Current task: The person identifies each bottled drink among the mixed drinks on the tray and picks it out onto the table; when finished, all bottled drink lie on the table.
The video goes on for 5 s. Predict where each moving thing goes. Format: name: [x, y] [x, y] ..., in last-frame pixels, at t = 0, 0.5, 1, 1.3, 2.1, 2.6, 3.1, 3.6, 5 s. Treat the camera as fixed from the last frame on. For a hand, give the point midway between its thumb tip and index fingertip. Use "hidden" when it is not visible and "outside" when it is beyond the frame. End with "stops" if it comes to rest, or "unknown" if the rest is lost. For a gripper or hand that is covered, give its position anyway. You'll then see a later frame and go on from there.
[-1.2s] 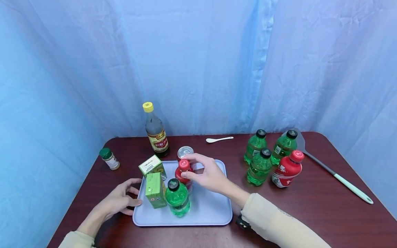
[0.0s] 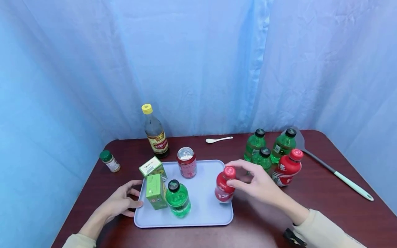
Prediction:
small red drink bottle: [225, 185] [248, 189] [256, 190] stops
right hand: [230, 174] [254, 178] [261, 179] [262, 177] [267, 174] [238, 183] [193, 193] [178, 189] [175, 195]

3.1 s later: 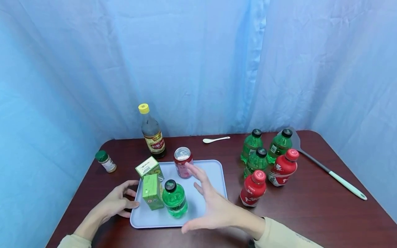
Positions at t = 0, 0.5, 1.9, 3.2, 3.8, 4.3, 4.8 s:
green soda bottle with black cap: [174, 200] [174, 200] [174, 199] [218, 190] [280, 191] [298, 189] [289, 191]
right hand: [190, 193] [175, 189] [172, 196] [216, 186] [280, 185] [299, 183] [290, 186]

